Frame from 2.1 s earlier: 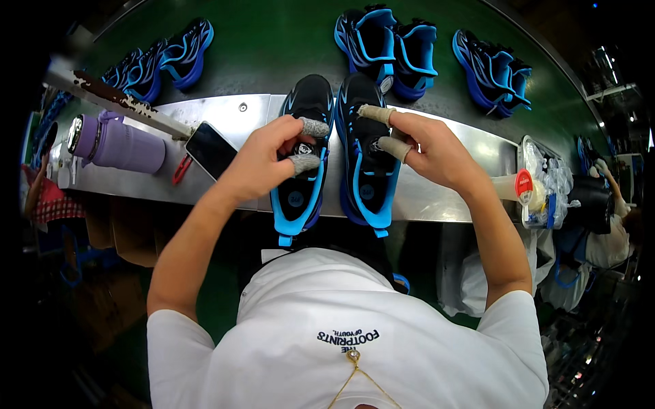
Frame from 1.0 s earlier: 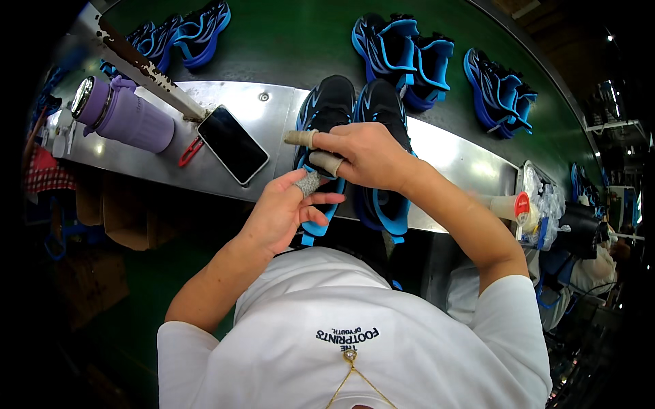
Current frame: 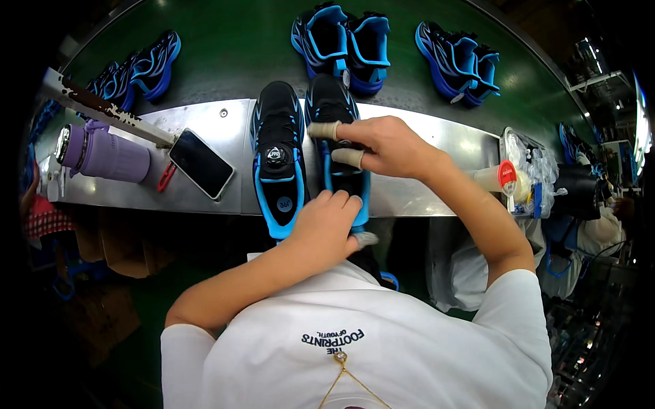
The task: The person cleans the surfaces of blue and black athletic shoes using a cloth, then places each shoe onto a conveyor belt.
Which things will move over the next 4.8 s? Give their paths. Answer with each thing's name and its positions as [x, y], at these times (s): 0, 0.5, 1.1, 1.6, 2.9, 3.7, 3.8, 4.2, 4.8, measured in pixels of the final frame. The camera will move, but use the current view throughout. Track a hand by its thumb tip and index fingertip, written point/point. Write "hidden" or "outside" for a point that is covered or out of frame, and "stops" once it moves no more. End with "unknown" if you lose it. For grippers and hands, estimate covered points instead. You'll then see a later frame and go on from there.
left hand: [362, 223]/[360, 201] [322, 189]/[335, 189] [316, 197]/[334, 184] [322, 191]/[337, 188] [355, 164]/[351, 159] [314, 182]/[334, 152] [311, 183]/[335, 153] [307, 180]/[328, 156] [308, 207]/[316, 201]
right hand: [342, 156]/[316, 131] [356, 161]/[315, 127] [339, 167]/[294, 150] [342, 163]/[311, 114] [322, 177]/[338, 122] [317, 188]/[336, 126] [321, 186]/[337, 129] [320, 184]/[334, 133] [336, 178]/[328, 142]

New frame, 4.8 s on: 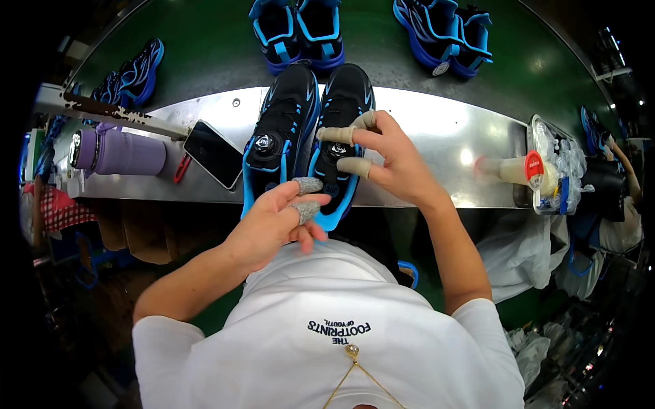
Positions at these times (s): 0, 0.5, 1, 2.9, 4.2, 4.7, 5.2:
black and blue athletic shoe: [340, 146] [323, 153] [322, 161] [203, 52] stops
black and blue athletic shoe: [277, 33] [277, 33] [277, 33] [299, 126] [297, 156] stops
black and blue athletic shoe: [320, 29] [320, 29] [320, 29] [355, 127] [348, 158] stops
left hand: [314, 201]/[324, 193] [324, 182]/[340, 173] [327, 184]/[345, 171] [297, 142]/[289, 91] [295, 175]/[310, 159] [286, 179]/[302, 167] [303, 159]/[302, 140]
right hand: [344, 170]/[333, 131] [336, 161]/[329, 137] [340, 159]/[335, 138] [327, 207]/[320, 170] [368, 173]/[342, 142] [359, 186]/[347, 168] [357, 175]/[348, 148]

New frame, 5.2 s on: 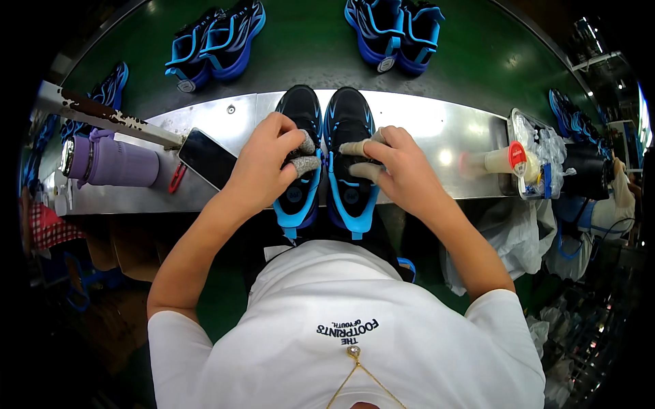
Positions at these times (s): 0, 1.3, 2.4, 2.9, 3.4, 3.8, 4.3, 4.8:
left hand: [305, 160]/[303, 142] [348, 214]/[360, 205] [352, 196]/[366, 188] [354, 195]/[366, 190] [354, 194]/[365, 190] [347, 200]/[360, 201] [299, 173]/[308, 140] [298, 179]/[300, 138]
right hand: [358, 172]/[348, 148] [362, 169]/[326, 139] [347, 178]/[314, 140] [348, 172]/[317, 138] [347, 177]/[317, 148] [352, 166]/[331, 116] [354, 125]/[344, 89] [344, 126]/[332, 98]

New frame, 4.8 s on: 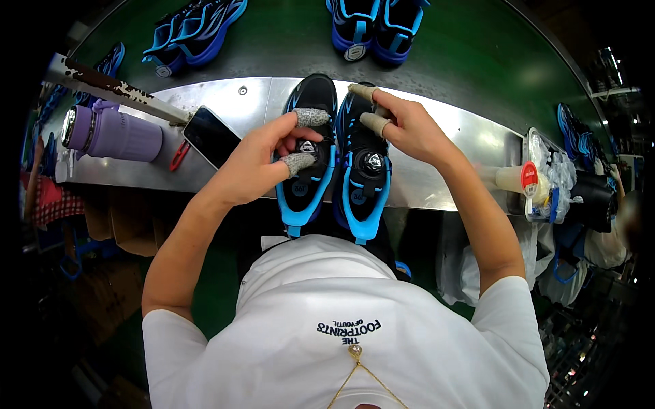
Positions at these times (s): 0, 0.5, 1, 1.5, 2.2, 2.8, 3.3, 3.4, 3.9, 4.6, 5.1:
black and blue athletic shoe: [307, 151] [307, 151] [304, 152] [301, 154] [302, 158] [309, 148] [194, 23] [181, 36] stops
black and blue athletic shoe: [365, 162] [366, 163] [366, 163] [366, 163] [366, 163] [364, 161] [235, 10] [218, 18] stops
black and blue athletic shoe: [353, 22] [353, 22] [353, 22] [353, 22] [353, 22] [353, 22] [353, 22] [353, 22] [293, 59] [292, 133] [294, 129]
black and blue athletic shoe: [398, 29] [398, 29] [398, 29] [398, 29] [398, 29] [398, 29] [398, 29] [398, 29] [354, 59] [352, 138] [353, 138]
left hand: [311, 171]/[318, 128] [306, 159]/[310, 118] [281, 184]/[298, 185] [295, 183]/[313, 172] [298, 180]/[314, 176] [353, 204]/[341, 199] [222, 5]/[226, 2] outside [309, 94]/[303, 81] [288, 127]/[300, 99] [285, 161]/[301, 137]
right hand: [365, 122]/[355, 90] [336, 108]/[325, 80] [314, 148]/[289, 113] [299, 161]/[263, 139] [307, 148]/[270, 108] [376, 111]/[363, 97] [400, 68]/[393, 50] [386, 52]/[381, 32] [370, 102]/[378, 93] [372, 121]/[357, 89] [358, 167]/[346, 129]

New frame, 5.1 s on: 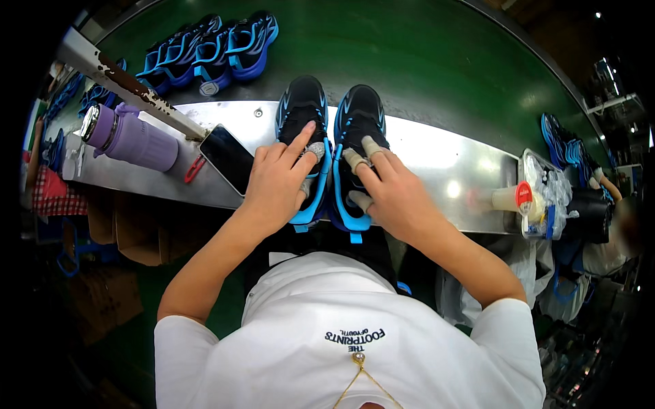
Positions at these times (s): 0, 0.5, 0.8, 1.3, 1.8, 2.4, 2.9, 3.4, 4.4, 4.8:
left hand: [294, 182]/[309, 160] [307, 150]/[310, 141] [315, 157]/[312, 138] [310, 163]/[310, 140] [308, 159]/[308, 132] [358, 184]/[370, 180] [362, 188]/[371, 185] stops
right hand: [360, 189]/[351, 153] [363, 171]/[365, 152] [356, 166]/[335, 135] [362, 170]/[337, 137] [350, 169]/[328, 135] [356, 162]/[328, 121] [355, 167]/[325, 140] [353, 162]/[326, 132] [350, 167]/[322, 137] [354, 172]/[322, 149]

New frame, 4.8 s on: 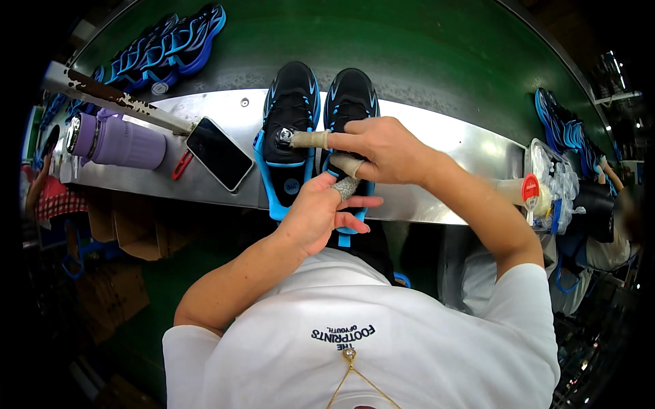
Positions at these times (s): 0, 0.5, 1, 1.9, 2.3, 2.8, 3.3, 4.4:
left hand: [350, 183]/[363, 175] [352, 177]/[364, 176] [288, 138]/[291, 118] [296, 154]/[298, 117] [302, 152]/[298, 109] [261, 182]/[280, 177] [282, 170]/[301, 165] [282, 168]/[300, 164]
right hand: [343, 162]/[306, 139] [342, 169]/[305, 152] [373, 122]/[368, 85] [372, 132]/[357, 114] [376, 134]/[361, 116] [323, 113]/[299, 85] [287, 152]/[252, 125] [283, 150]/[250, 131]

